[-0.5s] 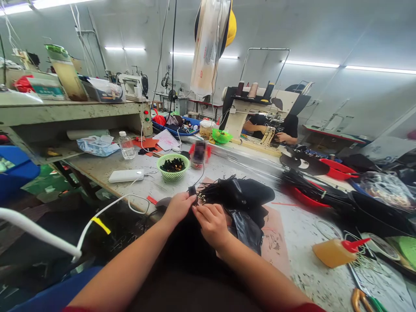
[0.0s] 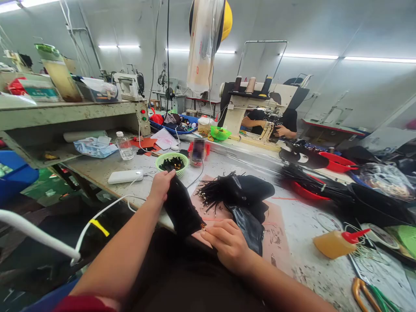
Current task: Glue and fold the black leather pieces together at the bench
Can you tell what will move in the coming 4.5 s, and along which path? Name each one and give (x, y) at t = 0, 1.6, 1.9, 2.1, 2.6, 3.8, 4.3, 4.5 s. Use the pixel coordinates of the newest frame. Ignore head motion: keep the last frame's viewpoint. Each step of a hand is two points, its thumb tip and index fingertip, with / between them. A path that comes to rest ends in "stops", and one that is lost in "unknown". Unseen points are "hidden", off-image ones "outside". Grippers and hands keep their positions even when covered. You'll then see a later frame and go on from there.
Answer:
black leather piece with gold zipper pulls: (181, 208) (191, 210) (188, 212) (192, 214) stops
left hand: (173, 166)/(176, 169) (183, 226)/(183, 219) (181, 226)/(180, 220) (183, 222)/(184, 223) (184, 225)/(182, 227) (188, 227)/(193, 226) (186, 227)/(195, 228) (185, 224)/(190, 224)
right hand: (209, 236)/(197, 235) (198, 174)/(210, 180) (196, 175)/(207, 177) (206, 181)/(205, 179) (210, 186)/(212, 166) (209, 191)/(205, 172) (208, 189)/(204, 175) (205, 180)/(205, 176)

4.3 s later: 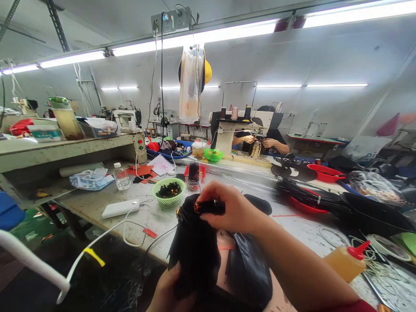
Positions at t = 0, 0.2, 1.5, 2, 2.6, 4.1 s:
black leather piece with gold zipper pulls: (195, 245) (194, 244) (186, 241) (176, 258) (189, 238) (195, 250)
left hand: (187, 261)/(196, 261) (186, 257)/(192, 258) (188, 296)/(192, 288) (182, 238)/(173, 246) (191, 254)/(186, 239) (204, 223)/(207, 224)
right hand: (205, 216)/(200, 203) (202, 208)/(202, 204) (201, 242)/(212, 244) (194, 251)/(183, 255) (205, 242)/(200, 248) (204, 219)/(196, 217)

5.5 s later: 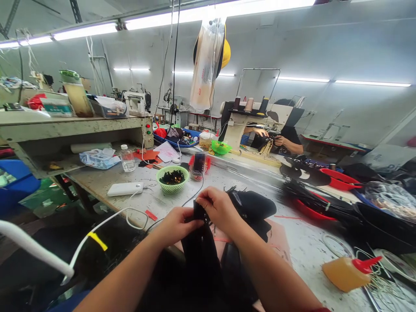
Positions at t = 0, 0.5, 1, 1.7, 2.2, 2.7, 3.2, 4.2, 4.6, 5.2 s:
black leather piece with gold zipper pulls: (201, 247) (193, 241) (187, 234) (191, 243) (177, 225) (200, 224) (185, 249) (192, 256) (199, 255) (200, 246)
left hand: (205, 222)/(205, 225) (203, 211)/(201, 221) (194, 194)/(187, 203) (201, 208)/(193, 220) (176, 179)/(168, 191) unknown
right hand: (201, 197)/(201, 198) (207, 223)/(195, 218) (205, 224)/(192, 214) (200, 225)/(195, 230) (208, 268)/(198, 270) (224, 205)/(228, 191) (208, 225)/(203, 229) (201, 229)/(207, 238) (210, 225)/(206, 228) (209, 227)/(198, 204)

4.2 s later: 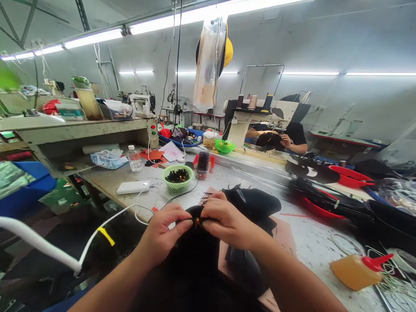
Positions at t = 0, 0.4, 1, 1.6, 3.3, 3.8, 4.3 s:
black leather piece with gold zipper pulls: (197, 247) (203, 246) (204, 238) (206, 235) (208, 243) (207, 235) (208, 235)
left hand: (190, 219)/(194, 227) (194, 219)/(198, 221) (199, 203)/(202, 204) (204, 200)/(206, 203) (205, 213)/(204, 206) (204, 208)/(208, 206) (207, 207)/(210, 210)
right hand: (205, 222)/(210, 230) (213, 218)/(210, 222) (212, 220)/(202, 198) (216, 197)/(213, 194) unknown

